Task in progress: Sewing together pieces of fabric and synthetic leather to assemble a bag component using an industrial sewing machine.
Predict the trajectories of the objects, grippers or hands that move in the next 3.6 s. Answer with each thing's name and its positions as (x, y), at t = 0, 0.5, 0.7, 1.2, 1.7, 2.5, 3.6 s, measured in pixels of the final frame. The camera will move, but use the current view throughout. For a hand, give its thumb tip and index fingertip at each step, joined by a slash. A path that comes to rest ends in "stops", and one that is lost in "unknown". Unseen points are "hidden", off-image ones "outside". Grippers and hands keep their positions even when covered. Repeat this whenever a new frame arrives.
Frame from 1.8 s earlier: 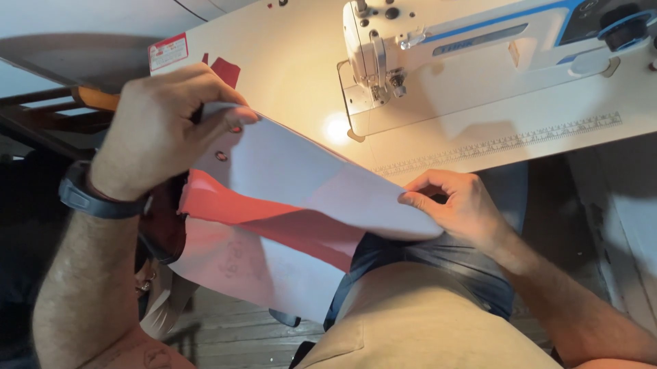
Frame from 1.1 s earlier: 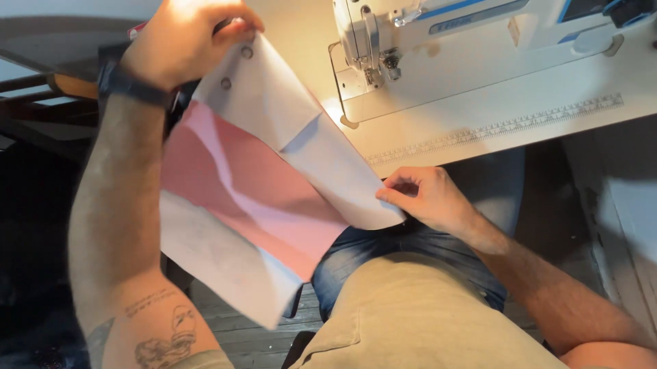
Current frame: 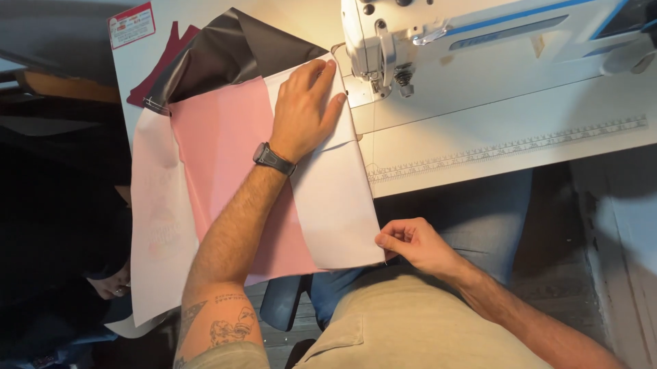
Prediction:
pink, white and black bag panel: (246, 159) (244, 162) (246, 162) (225, 160) (238, 163) (242, 161) (255, 196)
left hand: (341, 97)/(332, 65) (351, 116)/(335, 81) (355, 132)/(335, 88) (333, 145)/(312, 82) (352, 150)/(335, 83) (364, 164)/(340, 76) (384, 202)/(357, 115)
right hand: (378, 243)/(375, 248) (378, 243)/(376, 249) (381, 240)/(379, 246) (388, 222)/(372, 182) (507, 193)/(514, 195) (377, 251)/(378, 262) (426, 159)/(433, 103)

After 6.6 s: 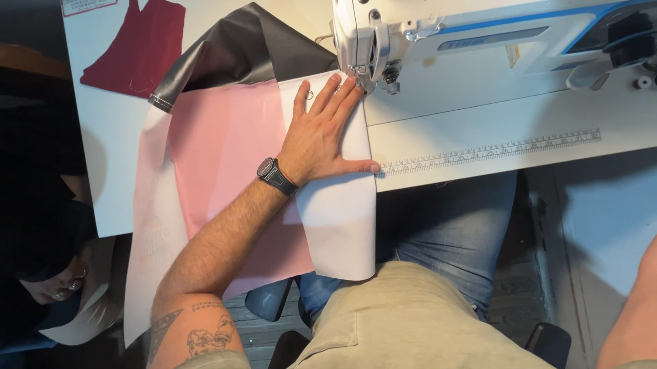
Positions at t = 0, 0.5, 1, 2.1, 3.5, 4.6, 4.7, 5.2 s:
left hand: (379, 169)/(358, 90) (376, 171)/(358, 92) (378, 172)/(354, 91) (376, 176)/(356, 98) (374, 175)/(352, 95) (375, 174)/(354, 95) (375, 174)/(355, 94) (376, 171)/(354, 74)

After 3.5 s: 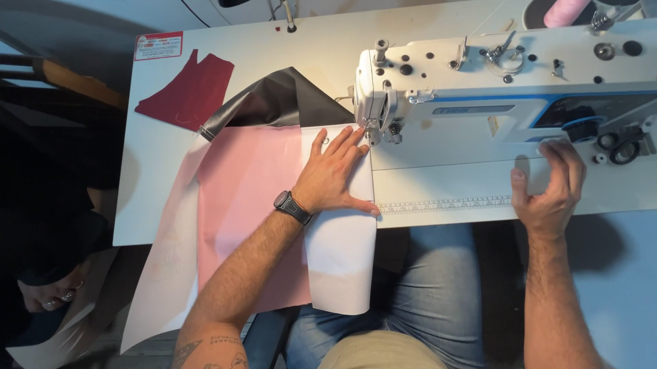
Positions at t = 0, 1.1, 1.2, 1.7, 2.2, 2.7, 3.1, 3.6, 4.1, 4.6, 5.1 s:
pink, white and black bag panel: (265, 200) (266, 197) (267, 197) (269, 192) (287, 169) (291, 156) (301, 177) stops
left hand: (377, 216)/(364, 147) (379, 215)/(366, 146) (379, 215)/(366, 146) (380, 212)/(367, 130) (380, 220)/(365, 137) (379, 218)/(360, 140) (320, 138)/(332, 146) (318, 84)/(318, 109) (299, 87)/(302, 110) (307, 88)/(304, 116) (307, 89)/(304, 117)
right hand: (516, 168)/(540, 146) (517, 168)/(542, 145) (517, 168)/(540, 145) (526, 174)/(548, 145) outside outside outside outside outside (653, 85)/outside (607, 119)/outside

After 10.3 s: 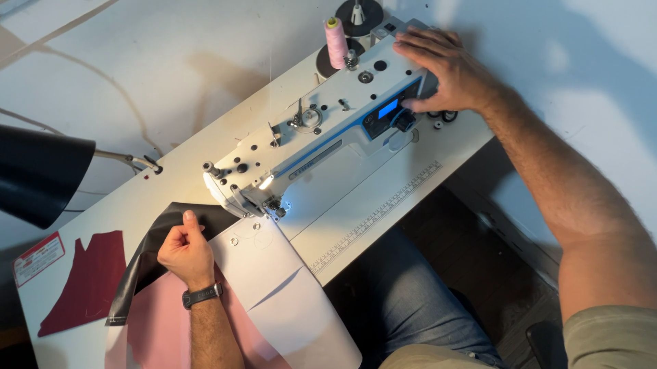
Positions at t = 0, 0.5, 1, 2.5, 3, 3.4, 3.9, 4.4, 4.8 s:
pink, white and black bag panel: (211, 300) (211, 300) (211, 300) (211, 300) (211, 300) (211, 300) (228, 309) stops
left hand: (187, 214)/(200, 234) (185, 213)/(199, 234) (186, 213)/(199, 233) (187, 213)/(200, 235) (203, 228)/(209, 254) (268, 280)/(229, 262) (288, 298)/(252, 269) (289, 292)/(252, 263) (288, 289)/(251, 261)
right hand: (410, 106)/(396, 48) (412, 102)/(395, 47) (411, 103)/(396, 47) (411, 107)/(396, 47) (406, 97)/(394, 48) (403, 100)/(397, 47) (330, 299)/(319, 266) (318, 241)/(314, 193) (324, 242)/(317, 194)

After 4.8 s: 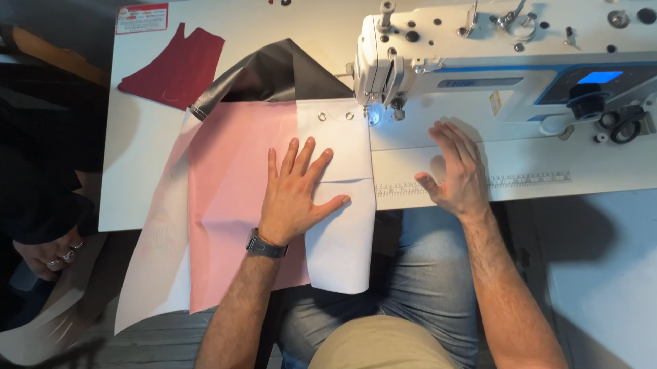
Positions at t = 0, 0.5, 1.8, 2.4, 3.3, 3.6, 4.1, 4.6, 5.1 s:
pink, white and black bag panel: (259, 184) (258, 183) (254, 179) (254, 173) (254, 148) (255, 144) (254, 141) (250, 133) (253, 126)
left hand: (348, 199)/(329, 152) (349, 198)/(330, 151) (348, 198)/(329, 146) (349, 189)/(329, 139) (345, 169)/(325, 120) (343, 163)/(323, 114) (340, 193)/(301, 189) (332, 186)/(296, 165) (329, 186)/(299, 161)
right hand: (413, 180)/(429, 132) (421, 184)/(429, 134) (498, 148)/(522, 125) (435, 206)/(445, 185) (372, 229)/(365, 230) (370, 226)/(366, 229) (371, 221)/(370, 230) (369, 215)/(363, 224) (373, 213)/(366, 221)

